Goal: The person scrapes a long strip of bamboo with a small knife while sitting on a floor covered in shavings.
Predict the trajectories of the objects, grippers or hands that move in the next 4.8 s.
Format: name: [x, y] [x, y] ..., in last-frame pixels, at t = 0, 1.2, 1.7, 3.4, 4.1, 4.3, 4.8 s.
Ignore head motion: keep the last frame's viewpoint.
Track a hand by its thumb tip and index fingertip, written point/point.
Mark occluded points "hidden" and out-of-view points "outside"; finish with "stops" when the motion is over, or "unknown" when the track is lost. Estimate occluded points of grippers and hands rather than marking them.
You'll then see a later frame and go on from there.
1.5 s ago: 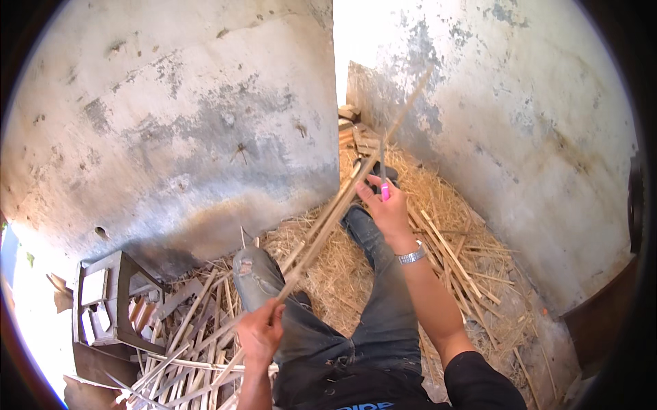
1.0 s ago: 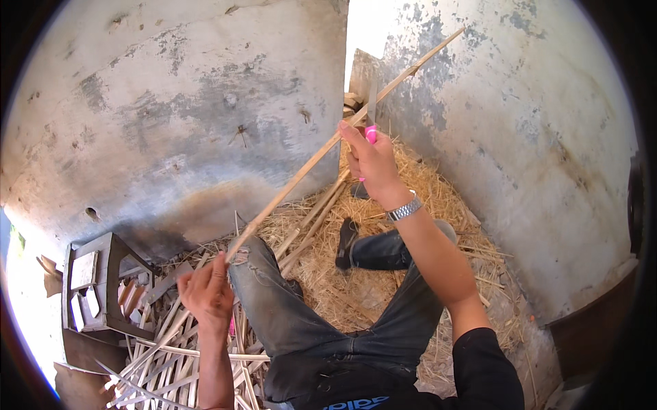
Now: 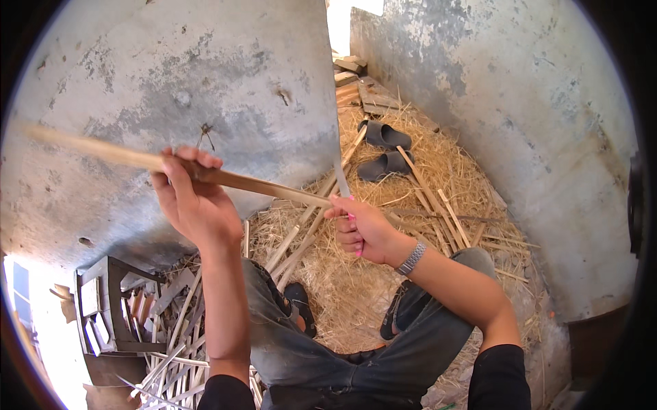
long bamboo strip: [241, 182] [305, 111] [252, 133] [234, 148] [231, 154] [242, 153] [235, 156]
small knife with pink handle: [347, 200] [355, 111] [270, 114] [307, 209] hidden hidden hidden
left hand: [167, 167]/[169, 146] [284, 63]/[277, 45] [225, 87]/[221, 72] [193, 112]/[203, 83] [185, 115]/[197, 90] [199, 107]/[215, 86] [207, 107]/[199, 92]
right hand: [335, 193]/[331, 214] [357, 149]/[353, 102] [292, 191]/[292, 108] [312, 240]/[310, 205] [330, 259]/[330, 231] [321, 243]/[322, 209] [332, 265]/[334, 236]

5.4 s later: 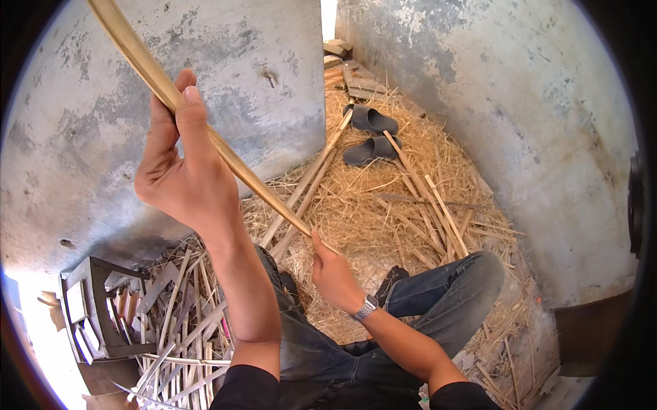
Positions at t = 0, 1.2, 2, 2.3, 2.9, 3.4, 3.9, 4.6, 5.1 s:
long bamboo strip: [220, 146] [290, 116] [302, 113] [330, 114] [341, 101] [345, 90] [334, 100] [304, 110] [268, 136]
small knife with pink handle: hidden [412, 98] [381, 110] [382, 90] [372, 200] [402, 77] [364, 169] [351, 219] [364, 226]
left hand: [188, 90]/[180, 75] [255, 78]/[275, 58] unknown
right hand: [315, 252]/[312, 221] [420, 114]/[410, 123] [400, 122]/[442, 135] [393, 105]/[436, 112] [380, 196]/[407, 195] [414, 94]/[444, 113] [370, 172]/[396, 176] [356, 221]/[370, 224] [367, 231]/[373, 227]

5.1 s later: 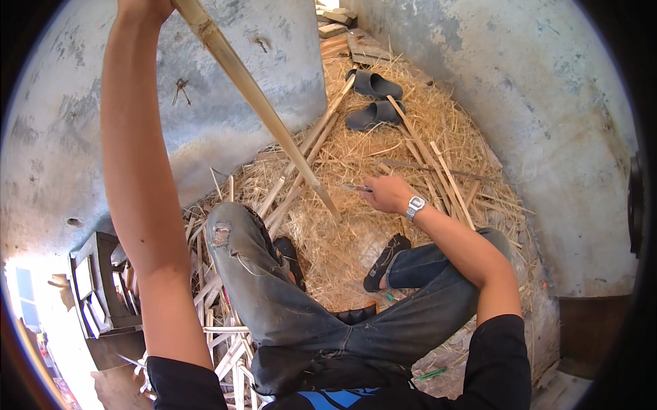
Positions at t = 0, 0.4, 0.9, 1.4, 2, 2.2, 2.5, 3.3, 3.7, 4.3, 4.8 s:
long bamboo strip: [251, 94] [188, 168] [222, 275] [283, 253] [266, 220] [270, 226] [285, 228] [294, 238] [287, 237] [277, 222] [281, 229]
small knife with pink handle: [361, 189] [339, 200] [318, 217] [318, 220] [339, 179] [341, 209] [315, 212] [364, 136] [405, 126] [347, 167] [357, 156]
right hand: [364, 194]/[371, 190] [334, 218]/[336, 200] [314, 233]/[323, 227] [316, 227]/[321, 215] [343, 193]/[348, 198] [329, 207]/[341, 211] [318, 219]/[333, 220] [365, 143]/[376, 155] [409, 115]/[404, 129] [348, 173]/[338, 146] [358, 158]/[353, 136]

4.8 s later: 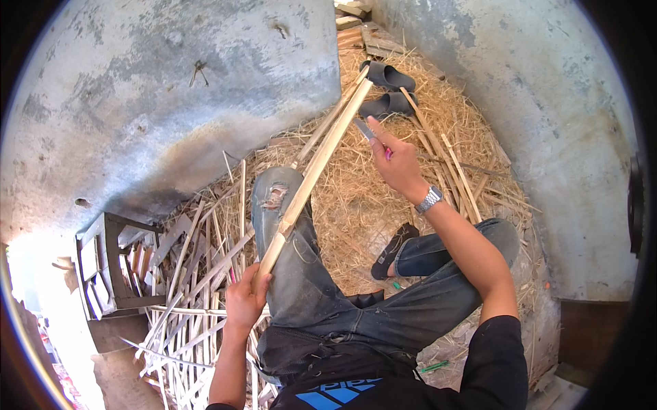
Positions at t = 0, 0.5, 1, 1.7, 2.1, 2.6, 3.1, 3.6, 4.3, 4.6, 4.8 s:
small knife with pink handle: [374, 139] [373, 143] [368, 151] [323, 217] [365, 149] [345, 187] [342, 183] [328, 196] [328, 207] [311, 245] [338, 197]
left hand: [269, 276]/[259, 266] [269, 274]/[260, 264] [271, 273]/[264, 264] [275, 272]/[267, 263] [276, 272]/[267, 261] [278, 273]/[268, 262] [279, 274]/[270, 264] [279, 270]/[270, 260] stops
right hand: [375, 141]/[370, 119] [372, 143]/[366, 124] [368, 156]/[362, 136] [331, 209]/[319, 193] [362, 156]/[355, 134] [345, 189]/[338, 169] [343, 184]/[336, 166] [337, 195]/[328, 181] [325, 219]/[317, 197] [319, 234]/[305, 222] [321, 212]/[315, 186]

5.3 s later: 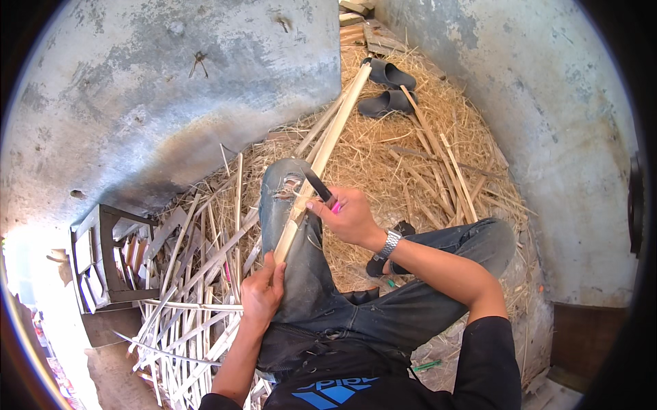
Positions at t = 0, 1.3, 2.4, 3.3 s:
long bamboo strip: [303, 200] [293, 198] [289, 212] [288, 222]
small knife with pink handle: [326, 196] [354, 181] [324, 207] [334, 178]
left hand: [281, 266]/[271, 256] [274, 265]/[261, 252] [262, 289]/[253, 273] [254, 307]/[247, 292]
right hand: [309, 207]/[318, 206] [350, 182]/[362, 193] [325, 213]/[350, 215] [333, 188]/[354, 192]

